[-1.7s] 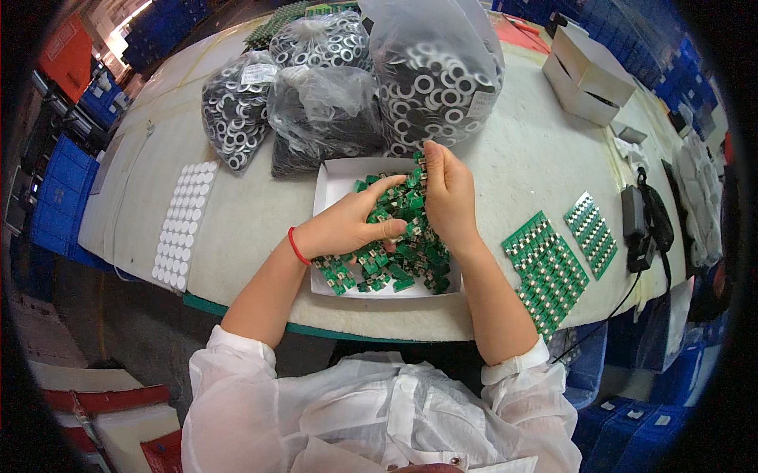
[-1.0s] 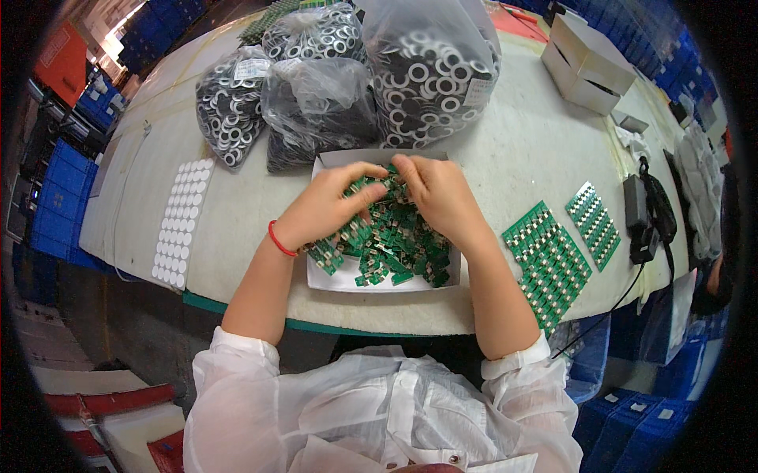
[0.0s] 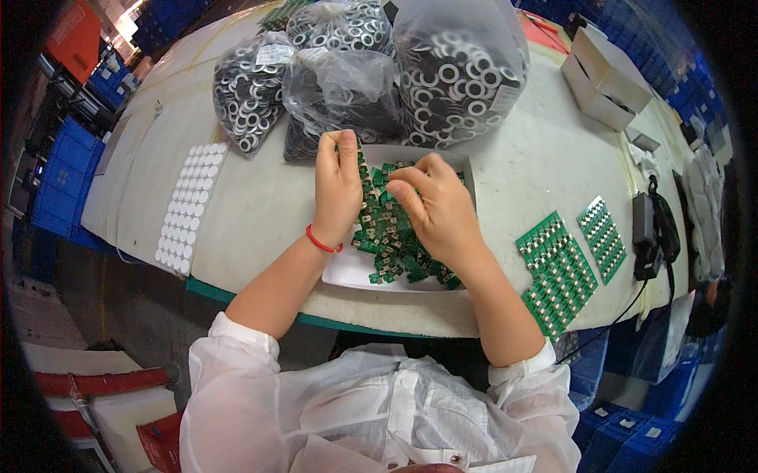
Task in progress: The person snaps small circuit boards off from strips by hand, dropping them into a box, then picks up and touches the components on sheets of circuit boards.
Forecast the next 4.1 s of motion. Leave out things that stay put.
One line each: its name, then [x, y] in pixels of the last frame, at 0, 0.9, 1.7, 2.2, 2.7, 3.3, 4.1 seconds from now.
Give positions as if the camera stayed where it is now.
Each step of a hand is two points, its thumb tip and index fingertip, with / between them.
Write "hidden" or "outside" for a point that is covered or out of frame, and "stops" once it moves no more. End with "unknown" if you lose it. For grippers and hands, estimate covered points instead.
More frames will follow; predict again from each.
green circuit board strip: [370, 201] [380, 174] [424, 218] [431, 222] [433, 223] [419, 218] [418, 207]
left hand: [344, 134]/[356, 151] [360, 150]/[381, 172] [423, 203]/[403, 225] [419, 199]/[415, 225] [423, 193]/[418, 208] [410, 180]/[410, 195] [421, 183]/[420, 196]
right hand: [392, 181]/[403, 179] [402, 170]/[413, 165] [446, 153]/[427, 187] [448, 139]/[415, 172] [455, 143]/[427, 179] [442, 145]/[434, 188] [424, 155]/[420, 182]

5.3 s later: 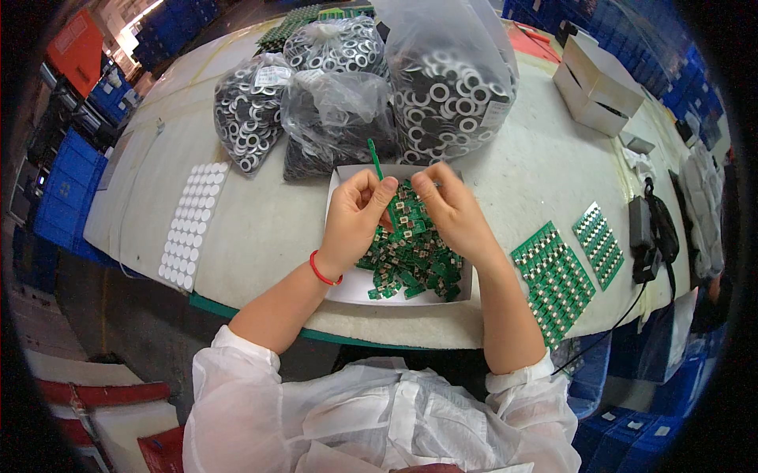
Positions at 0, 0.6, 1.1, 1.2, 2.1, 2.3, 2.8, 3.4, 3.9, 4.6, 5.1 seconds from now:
green circuit board strip: [396, 201] [407, 202] [395, 189] [379, 174] [417, 189] [493, 229] [558, 355] hidden hidden hidden hidden
green circuit board sheet: [560, 296] [560, 296] [560, 296] [560, 296] [560, 296] [560, 296] [560, 296] [560, 302] [535, 352] [516, 400] [511, 389]
left hand: [390, 178]/[384, 202] [406, 205]/[400, 219] [396, 193]/[401, 211] [385, 180]/[390, 200] [423, 228]/[406, 232] [420, 230]/[411, 233] [415, 233]/[405, 244] [493, 370]/[495, 365] [514, 348]/[521, 334] [501, 390]/[516, 381] [497, 377]/[508, 371]
right hand: [418, 175]/[421, 193] [426, 174]/[411, 201] [419, 180]/[412, 208] [416, 176]/[410, 204] [417, 187]/[410, 201] [488, 231]/[468, 244] [561, 355]/[560, 355] [535, 340]/[543, 318] [509, 386]/[513, 374] [530, 386]/[533, 383] [545, 382]/[554, 372]

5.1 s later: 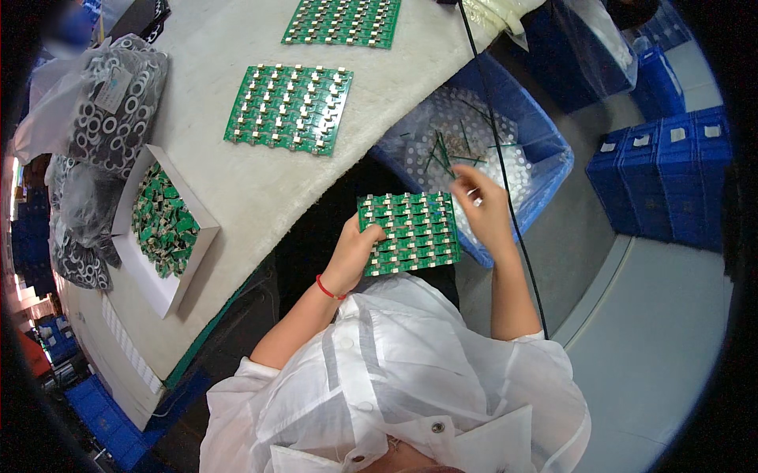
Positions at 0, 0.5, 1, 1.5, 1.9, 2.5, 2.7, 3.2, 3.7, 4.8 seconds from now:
right hand: [454, 189]/[455, 170] [450, 197]/[450, 192] [433, 213]/[433, 206] [445, 202]/[444, 196] [468, 188]/[469, 182] [469, 189]/[472, 180] [449, 205]/[447, 196] [456, 203]/[457, 199] [428, 219]/[427, 216] [440, 221]/[439, 217]

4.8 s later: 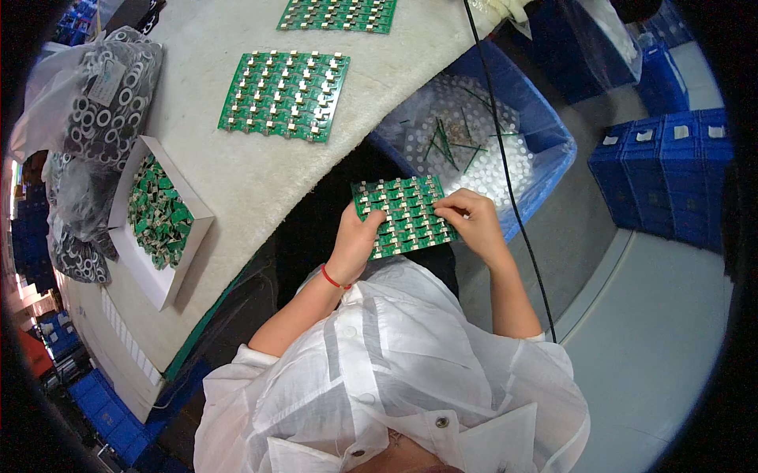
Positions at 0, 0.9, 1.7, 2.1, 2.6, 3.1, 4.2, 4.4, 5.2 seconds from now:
green circuit board sheet: [405, 216] [400, 204] [401, 200] [399, 198] [398, 199] [395, 195] [404, 203] stops
left hand: [384, 213]/[391, 198] [377, 196]/[389, 194] [393, 206]/[398, 198] [395, 212]/[396, 193] [392, 212]/[391, 196] [392, 210]/[390, 194] [401, 216]/[401, 198] stops
right hand: [441, 211]/[439, 206] [443, 209]/[442, 201] [449, 209]/[447, 203] [450, 216]/[449, 207] [468, 192]/[473, 177] [452, 204]/[450, 196] [433, 210]/[432, 205] [435, 211]/[435, 208] [454, 204]/[455, 193]

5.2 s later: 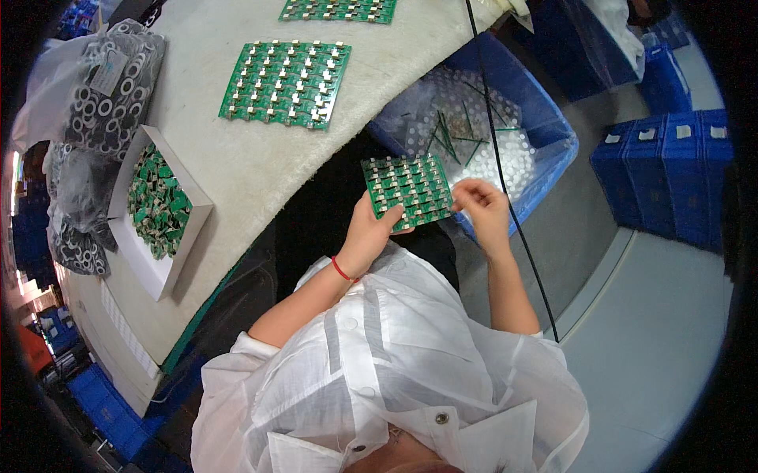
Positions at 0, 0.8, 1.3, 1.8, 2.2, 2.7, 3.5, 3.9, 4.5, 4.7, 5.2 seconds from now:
green circuit board sheet: [407, 192] [408, 192] [412, 197] [413, 201] [419, 203] stops
left hand: [402, 205]/[402, 186] [400, 202]/[400, 184] [404, 208]/[405, 191] [407, 213]/[407, 193] [409, 215]/[409, 195] [411, 218]/[411, 193] [409, 204]/[412, 192] [386, 191]/[407, 193] [389, 191]/[408, 190] stops
right hand: [454, 195]/[455, 185] [465, 187]/[468, 174] [425, 210]/[423, 204] [426, 203]/[427, 201] [465, 172]/[471, 166] [446, 187]/[445, 182] [473, 170]/[478, 164] [411, 239]/[416, 230] [440, 198]/[447, 181] [414, 223]/[415, 214] [419, 217]/[418, 206]

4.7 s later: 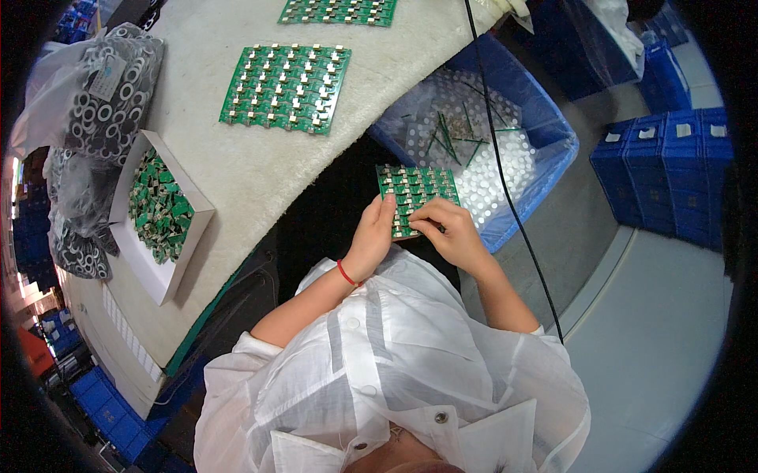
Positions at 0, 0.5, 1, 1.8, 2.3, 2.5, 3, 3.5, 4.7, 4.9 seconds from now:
green circuit board sheet: [418, 202] [422, 202] [422, 203] [431, 210] [434, 215] [433, 216] [429, 209] stops
left hand: [391, 195]/[409, 196] [395, 195]/[412, 194] [395, 195]/[412, 194] [398, 198]/[418, 202] [402, 200]/[419, 208] [403, 202]/[421, 210] [394, 195]/[415, 202] [395, 196]/[416, 197] [395, 197]/[417, 200] [398, 197]/[421, 201]
right hand: [415, 225]/[416, 216] [420, 219]/[419, 208] [453, 186]/[465, 165] [428, 201]/[429, 192] [450, 180]/[456, 166] [429, 197]/[430, 192] [415, 219]/[419, 208] [441, 184]/[443, 183] [410, 214]/[413, 211] [451, 169]/[457, 156]

